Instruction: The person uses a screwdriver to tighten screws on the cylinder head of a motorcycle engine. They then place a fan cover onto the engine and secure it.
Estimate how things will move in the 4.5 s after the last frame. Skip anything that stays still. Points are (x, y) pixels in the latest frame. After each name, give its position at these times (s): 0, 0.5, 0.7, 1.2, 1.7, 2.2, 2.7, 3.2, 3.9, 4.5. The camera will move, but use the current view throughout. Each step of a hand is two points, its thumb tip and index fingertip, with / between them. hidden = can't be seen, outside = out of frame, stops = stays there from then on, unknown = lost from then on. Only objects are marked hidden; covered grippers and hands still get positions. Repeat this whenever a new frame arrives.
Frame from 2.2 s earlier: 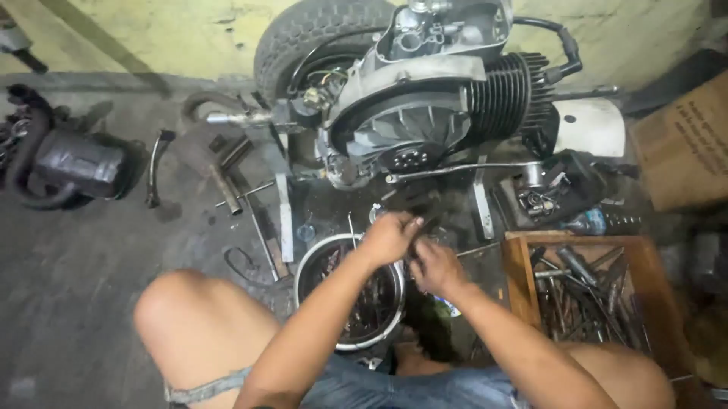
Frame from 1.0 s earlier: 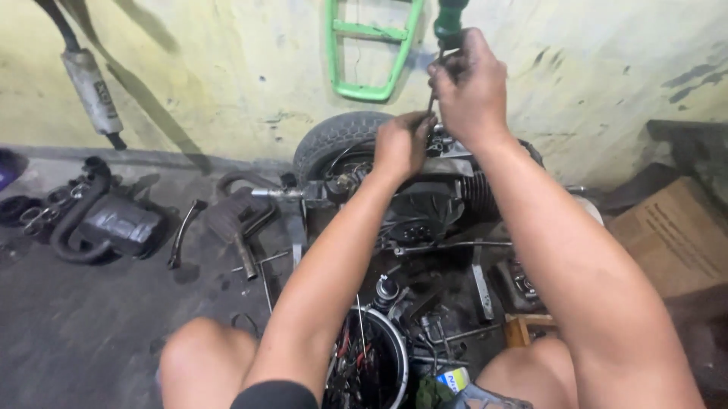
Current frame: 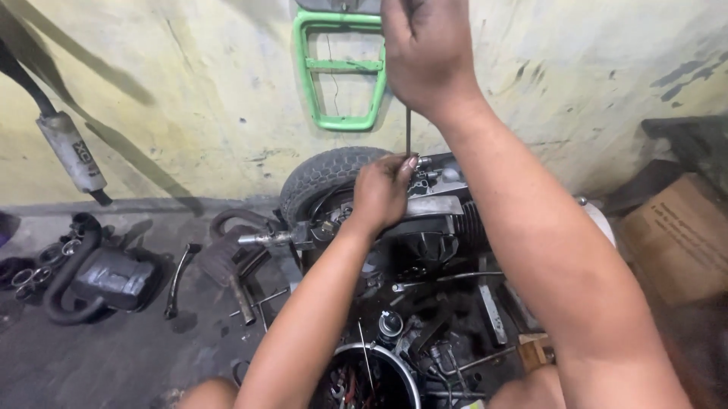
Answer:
green and black screwdriver: (408, 74) (410, 75) (411, 63) (433, 67) (413, 70) (384, 78) (441, 73) (442, 75) (409, 74) (422, 82)
left hand: (412, 162)/(409, 164) (406, 166)/(408, 151) (408, 164)/(408, 156) (407, 166)/(410, 160) (400, 166)/(404, 162) (401, 174)/(408, 167) stops
right hand: outside/(377, 15) outside (383, 36)/outside (409, 136)/(421, 136) (399, 140)/(408, 136) (403, 145)/(400, 141) (415, 142)/(413, 141) (414, 141)/(416, 142) (405, 150)/(404, 141) (407, 151)/(407, 148)

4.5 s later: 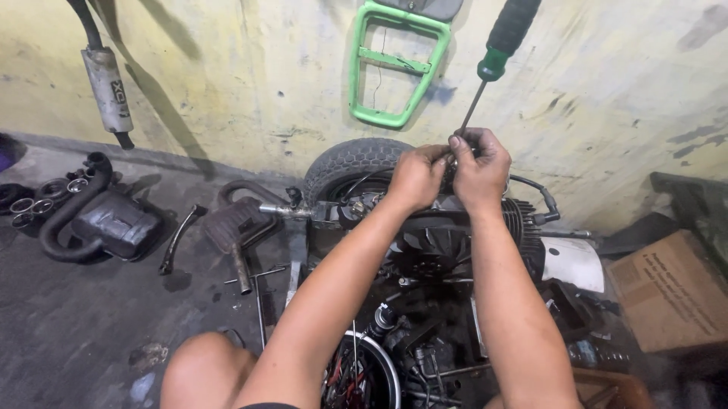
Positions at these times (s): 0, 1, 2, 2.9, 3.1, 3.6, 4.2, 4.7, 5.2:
green and black screwdriver: (488, 75) (498, 70) (492, 64) (494, 65) (494, 65) (500, 56) (493, 61) (496, 61) (540, 79)
left hand: (443, 161)/(449, 154) (446, 162)/(455, 155) (456, 154)/(462, 151) (455, 155)/(460, 152) (455, 156)/(460, 152) (455, 157)/(459, 151) (450, 159)/(455, 153) (447, 162)/(450, 155) (445, 172)/(443, 166)
right hand: (457, 139)/(457, 137) (460, 139)/(460, 130) (467, 135)/(466, 130) (468, 135)/(468, 133) (467, 136)/(468, 133) (466, 136)/(464, 131) (466, 137)/(460, 129) (464, 138)/(463, 129) (482, 137)/(482, 119)

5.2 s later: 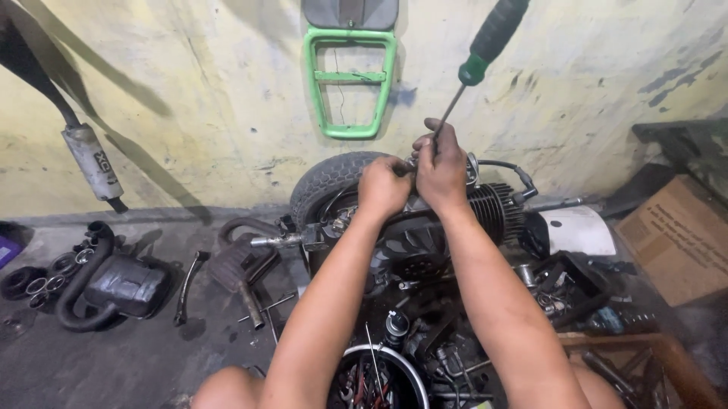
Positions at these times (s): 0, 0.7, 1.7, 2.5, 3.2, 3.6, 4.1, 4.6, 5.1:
green and black screwdriver: (469, 77) (474, 77) (482, 159) (473, 185) (475, 172) (472, 173) (475, 169) (456, 164) (467, 170)
left hand: (410, 178)/(408, 173) (407, 178)/(411, 170) (396, 164)/(390, 157) (397, 166)/(403, 156) (407, 169)/(400, 159) (409, 171)/(400, 163) (410, 172)/(399, 166) (413, 170)/(402, 165) (406, 166)/(402, 160)
right hand: (430, 141)/(427, 123) (437, 140)/(433, 129) (427, 145)/(420, 137) (405, 162)/(407, 156) (415, 152)/(413, 148) (417, 152)/(412, 150) (418, 149)/(412, 151) (411, 154)/(412, 156) (418, 151)/(413, 152)

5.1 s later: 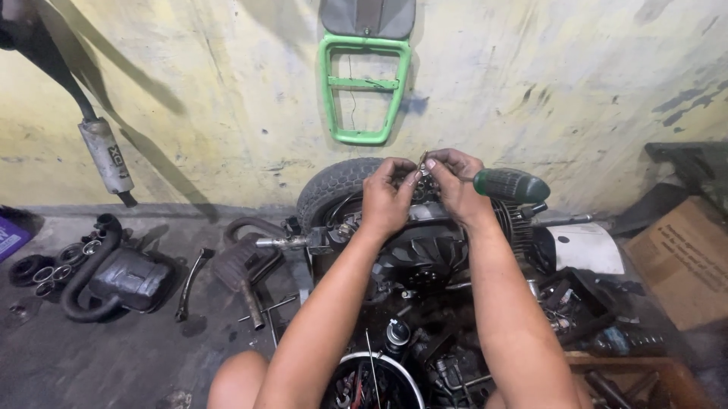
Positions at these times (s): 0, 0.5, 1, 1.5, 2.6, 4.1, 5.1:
right hand: (430, 160)/(425, 160) (435, 155)/(427, 155) (437, 156)/(430, 158) (438, 156)/(431, 161) (437, 156)/(429, 160) (418, 177)/(422, 164) (428, 163)/(424, 156)

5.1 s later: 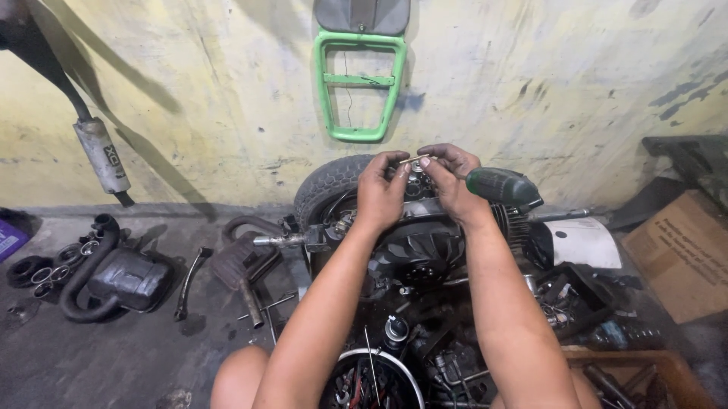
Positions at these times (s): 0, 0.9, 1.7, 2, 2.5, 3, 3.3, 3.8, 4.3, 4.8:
green and black screwdriver: (473, 182) (484, 97) (429, 70) (430, 74) (431, 77) (427, 86) (424, 91) (438, 77) (425, 76) (443, 79)
left hand: (407, 168)/(409, 156) (391, 168)/(404, 167) (408, 175)/(409, 171) (409, 176)/(409, 174) (409, 177)/(408, 173) (410, 178)/(408, 175) (410, 180)/(407, 175) (412, 171)/(410, 171) stops
right hand: (423, 160)/(420, 153) (432, 113)/(415, 142) (414, 107)/(408, 98) (415, 110)/(407, 101) (413, 103)/(415, 95) (412, 93)/(415, 86) (400, 96)/(417, 74) (419, 77)/(433, 78) (401, 77)/(421, 79) (422, 76)/(442, 81)

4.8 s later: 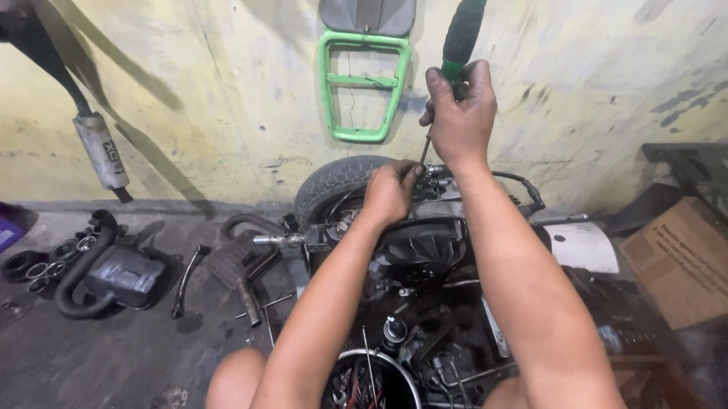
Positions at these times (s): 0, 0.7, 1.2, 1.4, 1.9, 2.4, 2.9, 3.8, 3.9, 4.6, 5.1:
green and black screwdriver: (450, 77) (423, 70) (432, 72) (434, 75) (425, 68) (429, 72) (425, 68) (422, 83) (427, 89) (439, 81) (445, 82)
right hand: (431, 74)/(449, 80) (415, 75)/(417, 72) (415, 72)/(429, 67) (416, 73)/(431, 73) (412, 71)/(421, 68) (420, 49)/(429, 44) (410, 41)/(415, 36) (408, 83)/(421, 79) (412, 119)/(422, 116) (415, 150)/(419, 137) (417, 150)/(418, 140)

